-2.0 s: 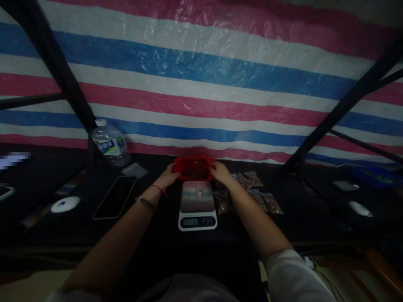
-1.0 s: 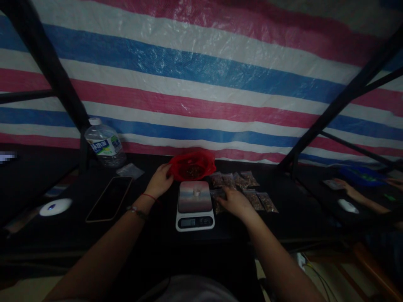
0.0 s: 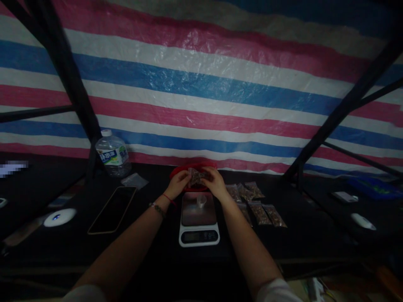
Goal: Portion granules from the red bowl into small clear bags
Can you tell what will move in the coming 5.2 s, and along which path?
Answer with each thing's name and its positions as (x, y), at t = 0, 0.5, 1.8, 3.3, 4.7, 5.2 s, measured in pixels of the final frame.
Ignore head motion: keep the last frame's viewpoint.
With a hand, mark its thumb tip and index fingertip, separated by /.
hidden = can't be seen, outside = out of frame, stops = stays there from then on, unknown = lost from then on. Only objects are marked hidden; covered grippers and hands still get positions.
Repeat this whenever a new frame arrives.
left hand: (192, 176)/(192, 177) (194, 183)/(195, 183) (196, 188)/(194, 193) (193, 181)/(193, 181) (185, 178)/(187, 177) (188, 179)/(188, 173)
right hand: (203, 179)/(201, 169) (201, 185)/(196, 180) (201, 186)/(200, 189) (208, 180)/(206, 175) (203, 167)/(199, 166) (210, 171)/(208, 170)

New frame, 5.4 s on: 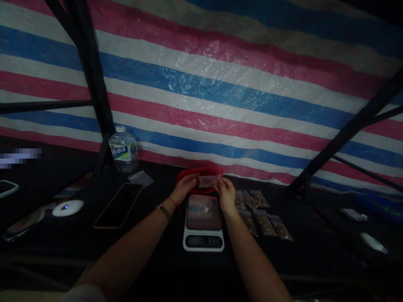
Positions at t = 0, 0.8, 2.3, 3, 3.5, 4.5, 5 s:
small clear zip bag: (209, 180) (209, 185) (156, 204) (159, 199) stops
small clear zip bag: hidden hidden (222, 188) (206, 182) (203, 183) (208, 187) (207, 183)
left hand: (197, 180)/(199, 176) (203, 185)/(203, 182) (173, 202)/(174, 189) (205, 178)/(202, 181) (205, 187)/(205, 188) (204, 190)/(203, 195) (200, 186)/(202, 190)
right hand: (220, 181)/(220, 180) (217, 182)/(215, 182) (224, 193)/(224, 184) (213, 189)/(209, 177) (205, 192)/(203, 185) (214, 186)/(213, 190) (215, 183)/(214, 176)

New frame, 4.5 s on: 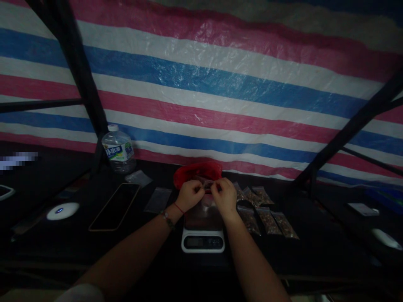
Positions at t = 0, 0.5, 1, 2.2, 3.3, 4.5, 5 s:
small clear zip bag: (207, 185) (206, 181) (207, 179) (207, 183) (206, 170) (208, 176) (204, 178)
left hand: (202, 189)/(202, 194) (198, 185)/(200, 189) (194, 176)/(195, 177) (193, 193)/(195, 195) (192, 185)/(195, 184) (198, 185)/(196, 171) (192, 176)/(192, 175)
right hand: (213, 184)/(212, 188) (215, 181)/(213, 173) (216, 180)/(216, 177) (218, 181)/(217, 177) (213, 168)/(210, 166) (217, 177)/(216, 175) (212, 181)/(213, 179)

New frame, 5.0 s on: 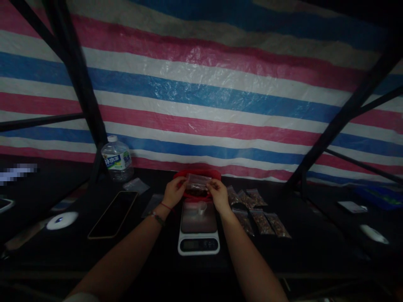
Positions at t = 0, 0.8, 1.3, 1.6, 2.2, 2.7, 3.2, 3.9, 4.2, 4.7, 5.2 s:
small clear zip bag: (198, 182) (156, 200) (151, 205) (153, 208) (153, 205) stops
small clear zip bag: (233, 195) (233, 195) (233, 195) (230, 185) (230, 180) (200, 186) (196, 186) (199, 190) (201, 187) (200, 186) (205, 178)
left hand: (187, 181)/(188, 181) (161, 188)/(161, 191) (170, 201)/(170, 190) (173, 203)/(170, 191) (171, 197)/(167, 184) (198, 187)/(197, 189) (197, 188)/(199, 190) (198, 192)/(200, 194) (197, 190)/(195, 195) (194, 185)/(196, 188) (181, 178)/(181, 178)
right hand: (207, 185)/(208, 183) (211, 184)/(208, 181) (222, 181)/(219, 177) (229, 186)/(231, 181) (230, 184)/(234, 177) (205, 191)/(199, 178) (198, 192)/(195, 186) (201, 191)/(199, 193) (208, 187)/(208, 191) (206, 185)/(206, 177) (212, 182)/(213, 178)

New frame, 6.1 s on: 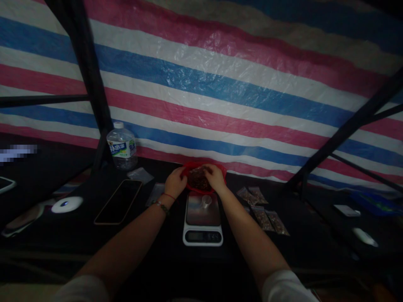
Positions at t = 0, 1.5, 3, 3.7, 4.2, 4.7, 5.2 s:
small clear zip bag: (198, 175) (205, 180) (156, 195) (150, 201) stops
small clear zip bag: (248, 218) (248, 218) (248, 218) hidden hidden (205, 178) (203, 181)
left hand: (184, 176)/(187, 168) (200, 179)/(201, 176) (168, 188)/(168, 180) (169, 199)/(169, 186) (186, 182)/(188, 175) (204, 177)/(201, 182) (202, 182)/(203, 187)
right hand: (205, 171)/(201, 167) (212, 178)/(211, 179) (221, 179)/(216, 179) (232, 183)/(228, 184) unknown

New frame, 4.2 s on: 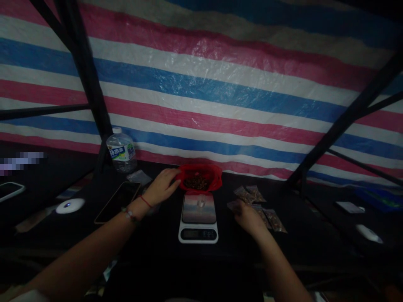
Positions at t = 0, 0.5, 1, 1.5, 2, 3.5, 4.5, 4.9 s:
left hand: (180, 182)/(182, 175) (198, 177)/(196, 182) (197, 182)/(199, 187) (199, 185)/(201, 187) (199, 186)/(200, 189) (180, 174)/(184, 174) (180, 177)/(184, 169) (180, 177)/(185, 169)

